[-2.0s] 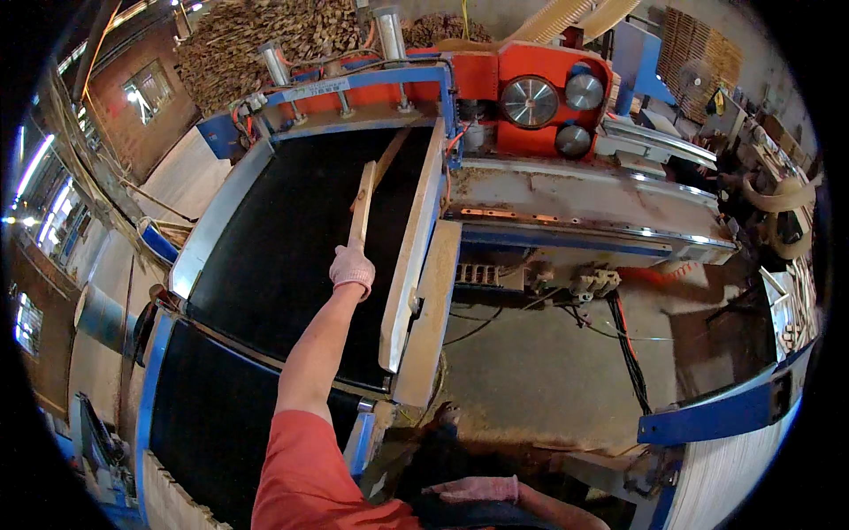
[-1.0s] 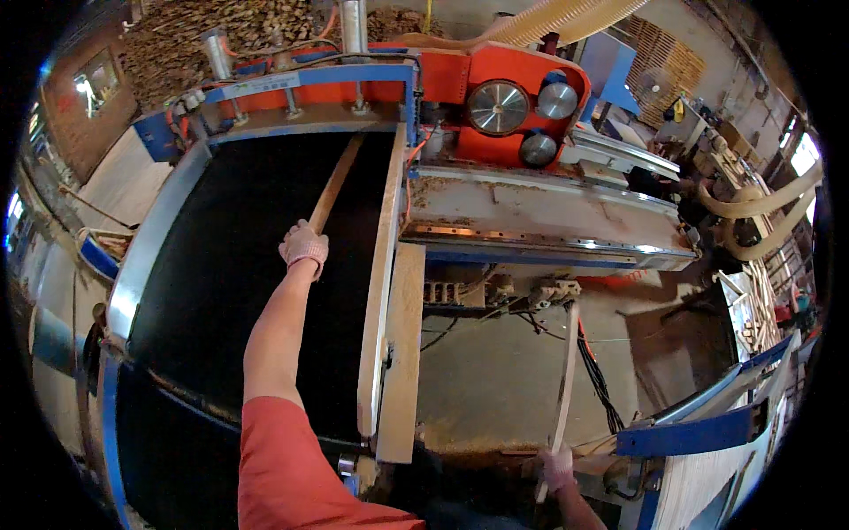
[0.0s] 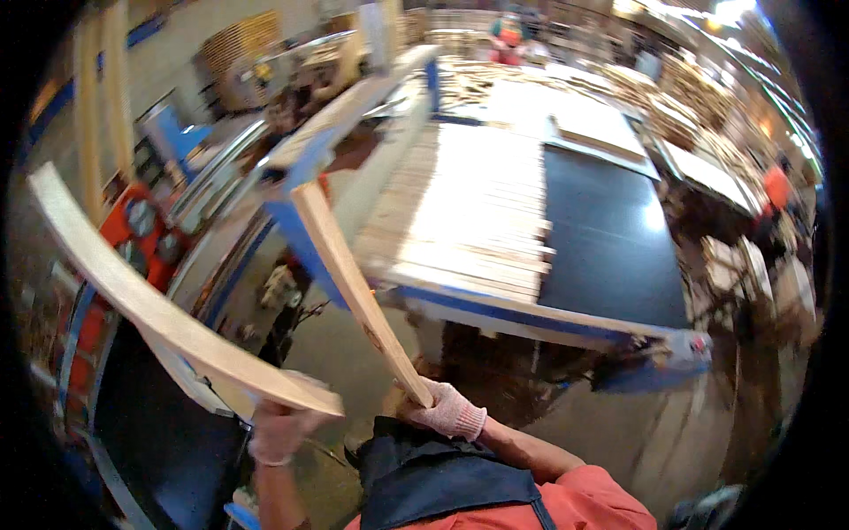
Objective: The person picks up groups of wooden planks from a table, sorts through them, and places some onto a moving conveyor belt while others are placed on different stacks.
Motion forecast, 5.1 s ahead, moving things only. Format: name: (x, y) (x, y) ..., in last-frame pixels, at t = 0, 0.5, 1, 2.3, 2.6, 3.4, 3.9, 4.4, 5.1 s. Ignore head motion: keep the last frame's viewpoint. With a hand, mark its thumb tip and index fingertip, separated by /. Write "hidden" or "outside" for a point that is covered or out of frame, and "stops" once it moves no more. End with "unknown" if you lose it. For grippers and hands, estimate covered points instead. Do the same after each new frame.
wooden plank with a knot: (358, 294) (721, 370) (746, 416) (742, 364) (750, 311) (695, 196) (676, 163) (626, 123) (606, 139)
plain wooden plank: (159, 315) (701, 261) (762, 310) (769, 294) (752, 254) (701, 180) (685, 153) (633, 118) (612, 135)
left hand: (311, 419)/(300, 395) (666, 408)/(676, 382) (760, 251)/(755, 233) (768, 247)/(765, 243) (748, 233)/(740, 227) (693, 189)/(691, 195) (670, 153)/(673, 158) (638, 134)/(622, 137) (622, 162)/(610, 161)
right hand: (404, 423)/(400, 397) (647, 425)/(649, 405) (708, 438)/(705, 427) (738, 388)/(731, 389) (745, 334)/(737, 334) (709, 221)/(705, 226) (694, 184)/(685, 183) (646, 137)/(638, 133) (595, 131)/(590, 135)

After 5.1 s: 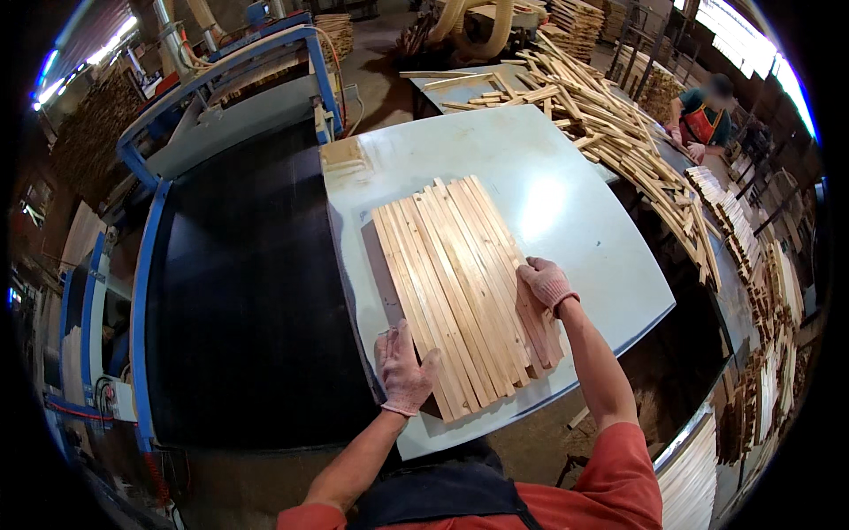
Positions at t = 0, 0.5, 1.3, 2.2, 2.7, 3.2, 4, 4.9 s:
batch of wooden planks: (458, 294) (350, 321) (167, 350) hidden hidden hidden hidden hidden
left hand: (436, 355)/(401, 325) (340, 366)/(304, 338) (172, 380)/(154, 366) (496, 479)/(503, 464) (563, 453)/(559, 442) (610, 435)/(609, 433) (669, 437)/(662, 428) (647, 454)/(641, 450)
right hand: (521, 269)/(527, 269) (414, 300)/(439, 305) (185, 379)/(191, 363) (497, 514)/(505, 496) (532, 521)/(530, 522) (609, 519)/(605, 526) (639, 527)/outside (643, 510)/(640, 511)

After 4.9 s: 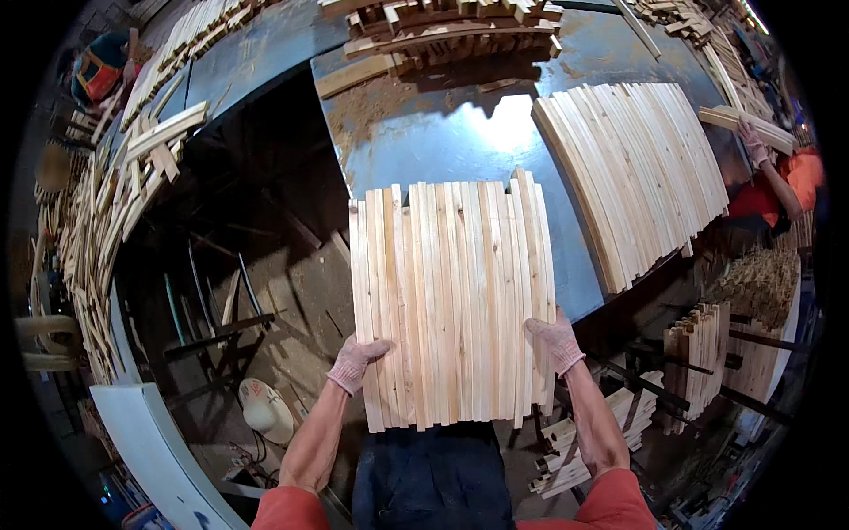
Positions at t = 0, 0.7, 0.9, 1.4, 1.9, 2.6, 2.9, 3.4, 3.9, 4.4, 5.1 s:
wide batch of wooden planks: (451, 302) (268, 425) (211, 493) outside outside outside outside outside outside hidden hidden
left hand: (388, 345)/(388, 333) (278, 466)/(271, 446) (249, 520)/(236, 496) outside outside outside outside outside (202, 483)/(202, 466) (163, 318)/(173, 305) (212, 141)/(226, 143)
right hand: (529, 321)/(537, 304) (427, 355)/(421, 319) (275, 437)/(257, 389) (206, 520)/(198, 503) outside/(208, 526) outside outside outside (342, 465)/(348, 448) (311, 338)/(317, 329) (278, 128)/(281, 132)

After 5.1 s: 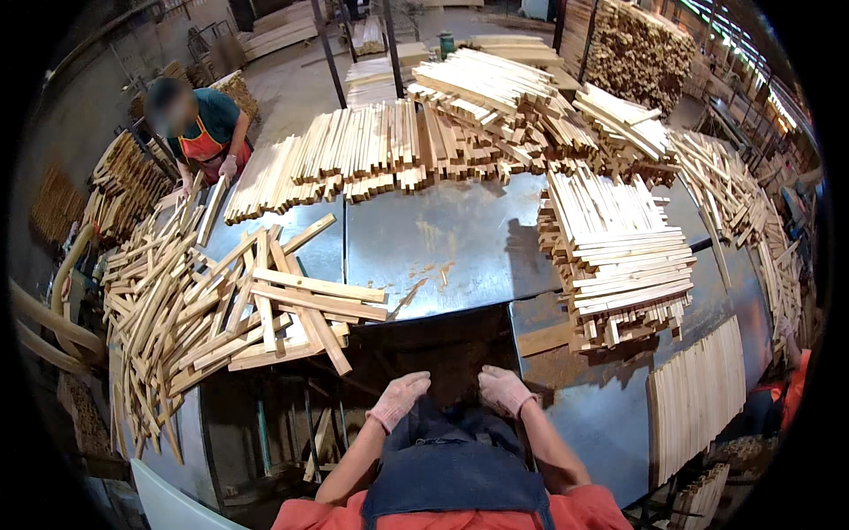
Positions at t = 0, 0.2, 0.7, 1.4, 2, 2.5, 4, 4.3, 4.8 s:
batch of wooden planks: (385, 136) (385, 136) (385, 136) (374, 144) (378, 165) (380, 188) (536, 164) (621, 202) (614, 239)
left hand: (424, 381)/(426, 375) (418, 332)/(417, 330) (367, 215)/(346, 213) (357, 184)/(336, 182) (353, 221)/(338, 216) (340, 219)/(337, 221) (461, 180)/(464, 176) (578, 169)/(580, 175) (588, 192)/(579, 191)
right hand: (480, 377)/(476, 375) (465, 346)/(462, 342) (444, 254)/(441, 254) (416, 164)/(430, 156) (415, 193)/(433, 190) (416, 197)/(431, 193) (569, 200)/(588, 202) (623, 244)/(642, 266) (610, 252)/(630, 286)

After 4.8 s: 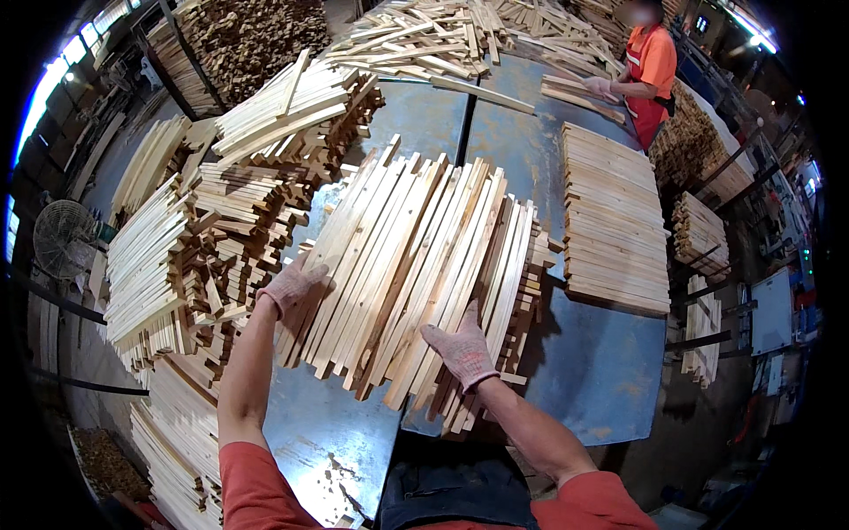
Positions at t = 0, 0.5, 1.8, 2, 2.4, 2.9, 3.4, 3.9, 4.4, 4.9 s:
batch of wooden planks: (398, 272) (393, 265) (349, 296) stops
small bundle of wooden planks: hidden hidden (428, 220) (429, 222) (411, 217) (375, 219) (315, 275) stops
narrow batch of wooden planks: (168, 468) (168, 468) (168, 468) (168, 468) (168, 468) (168, 468) (168, 468) (173, 475) (176, 477) (209, 494)
left hand: (320, 271)/(311, 268) (360, 268)/(336, 253) (475, 264)/(451, 260) (474, 257)/(453, 261) (470, 244)/(443, 242) (351, 385)/(351, 364) (252, 499)/(247, 506) (199, 501)/(199, 511) (204, 502)/(204, 507) outside
right hand: (416, 329)/(471, 301) (446, 316)/(485, 292) (445, 198)/(461, 179) (445, 202)/(468, 191) (450, 199)/(464, 184) (371, 220)/(367, 186) (249, 447)/(246, 431) (204, 485)/(192, 461) (203, 492)/(199, 468) (249, 503)/(244, 479)

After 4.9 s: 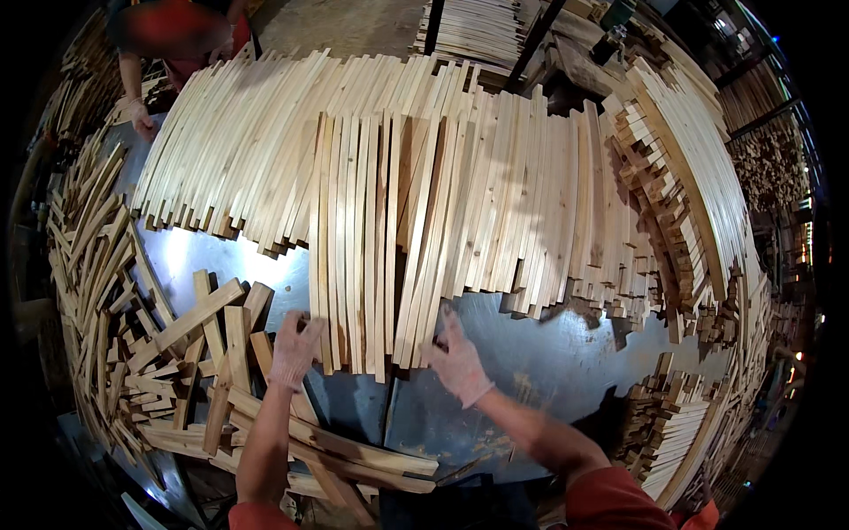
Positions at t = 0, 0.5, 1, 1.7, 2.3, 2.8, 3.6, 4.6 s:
narrow batch of wooden planks: (385, 238) (382, 267) (480, 379) (662, 462) (656, 461) (662, 461) (678, 455) (678, 455)
left hand: (319, 321)/(309, 316) (352, 320)/(339, 306) (414, 436)/(393, 404) (641, 499)/(630, 484) (631, 482)/(614, 483) (633, 492)/(618, 494) (416, 344)/(386, 325) (432, 284)/(398, 257)
right hand: (419, 344)/(443, 311) (408, 317)/(441, 294) (491, 443)/(520, 403) (665, 490)/(674, 471) (662, 483)/(658, 482) (659, 493)/(663, 491) (523, 392)/(544, 359) (509, 303)/(557, 279)

